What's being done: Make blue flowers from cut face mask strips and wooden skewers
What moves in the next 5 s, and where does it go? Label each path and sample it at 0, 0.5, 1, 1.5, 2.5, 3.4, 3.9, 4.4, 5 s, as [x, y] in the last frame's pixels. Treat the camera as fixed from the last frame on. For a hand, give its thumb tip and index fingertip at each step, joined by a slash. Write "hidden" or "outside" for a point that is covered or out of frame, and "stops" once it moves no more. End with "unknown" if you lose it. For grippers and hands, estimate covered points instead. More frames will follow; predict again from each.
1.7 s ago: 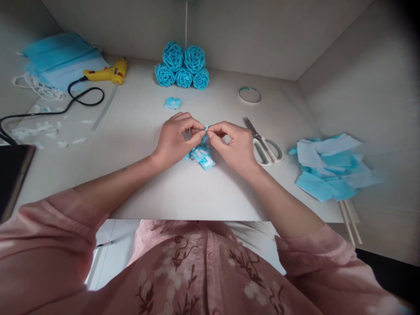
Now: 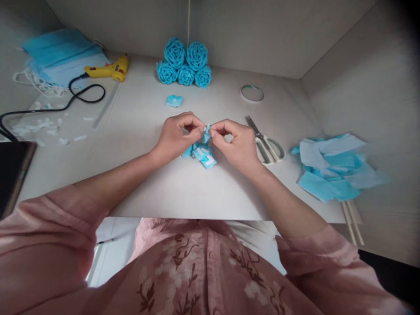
folded blue mask petal: [206, 134] [210, 129] [218, 117] [217, 117] [219, 118] [215, 122] [218, 119] [215, 123] [206, 125]
white tape backing strip: hidden [203, 122] [99, 110] hidden hidden hidden hidden hidden hidden
left hand: [201, 128]/[202, 135] [198, 122]/[198, 127] [89, 108]/[82, 111] [62, 123]/[61, 108] [145, 150]/[151, 140] [167, 95]/[165, 101] [168, 100]/[169, 103] [166, 95]/[171, 93] [164, 92]/[168, 86]
right hand: [213, 133]/[209, 137] [216, 127]/[213, 131] [224, 114]/[223, 119] [223, 117]/[223, 118] [225, 116]/[225, 117] [220, 119]/[220, 120] [223, 116]/[222, 121] [221, 119]/[222, 119] [208, 119]/[210, 121]

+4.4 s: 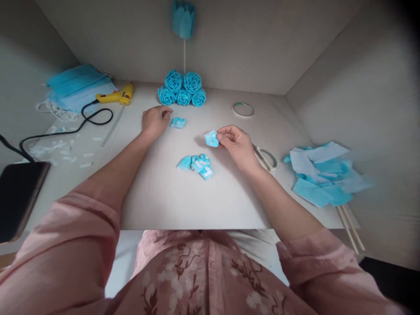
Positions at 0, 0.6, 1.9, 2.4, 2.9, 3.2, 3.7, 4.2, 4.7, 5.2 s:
folded blue mask petal: [211, 138] [204, 140] [191, 137] stops
folded blue mask petal: [199, 163] [199, 163] [200, 165] [204, 148] [197, 144] [197, 144] [198, 147] [199, 150] stops
right hand: [216, 135]/[217, 134] [205, 135]/[206, 137] [202, 166]/[200, 162] [204, 150]/[205, 140] [201, 147]/[203, 151] [201, 148]/[203, 153] [201, 151]/[204, 156] [201, 153]/[201, 158] stops

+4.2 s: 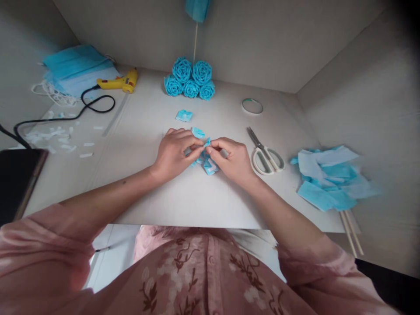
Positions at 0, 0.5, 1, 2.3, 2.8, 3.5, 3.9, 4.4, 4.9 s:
left hand: [203, 146]/[201, 150] [202, 147]/[200, 152] [200, 147]/[199, 155] [202, 145]/[200, 149] [202, 138]/[198, 134] [204, 142]/[199, 143] [206, 145]/[197, 150] [203, 140]/[197, 143] [202, 145]/[201, 147]

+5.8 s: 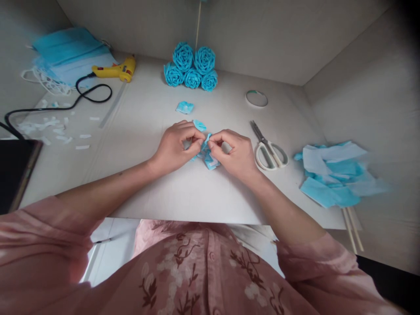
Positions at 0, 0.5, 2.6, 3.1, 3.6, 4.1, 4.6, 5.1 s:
folded blue mask petal: [207, 142] [206, 142] [221, 121] [215, 125] [214, 121] [215, 124] [218, 123] [218, 129]
right hand: [213, 145]/[210, 149] [213, 144]/[210, 149] [228, 125]/[227, 128] [225, 127]/[223, 132] [222, 127]/[218, 132] [221, 129]/[219, 135] [222, 130]/[221, 135] [219, 134]/[219, 140]

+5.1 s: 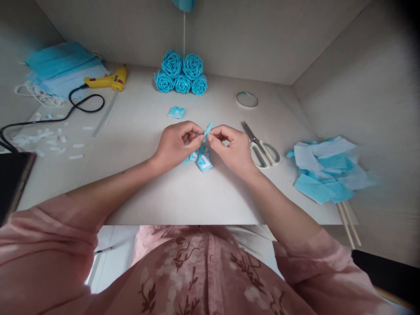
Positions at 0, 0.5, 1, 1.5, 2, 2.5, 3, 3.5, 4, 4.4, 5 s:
left hand: [201, 137]/[201, 139] [198, 136]/[200, 140] [202, 132]/[194, 136] [202, 135]/[195, 139] [195, 125]/[193, 128] [200, 136]/[201, 136] [197, 136]/[198, 141] stops

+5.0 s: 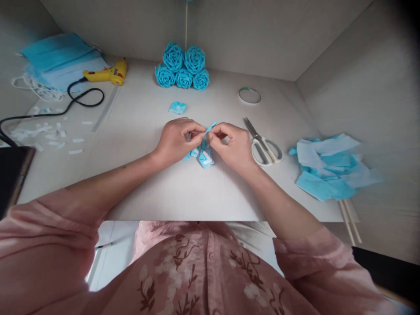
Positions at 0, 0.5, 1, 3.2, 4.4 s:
folded blue mask petal: [209, 130] [209, 131] [208, 131] [212, 117] [201, 117]
left hand: [201, 133]/[202, 138] [201, 133]/[198, 143] [198, 134]/[201, 138] [85, 108]/[75, 76] [199, 118]/[192, 132]
right hand: [212, 136]/[209, 140] [210, 136]/[209, 141] [211, 136]/[209, 141] [215, 124]/[214, 130] [219, 121]/[218, 126]

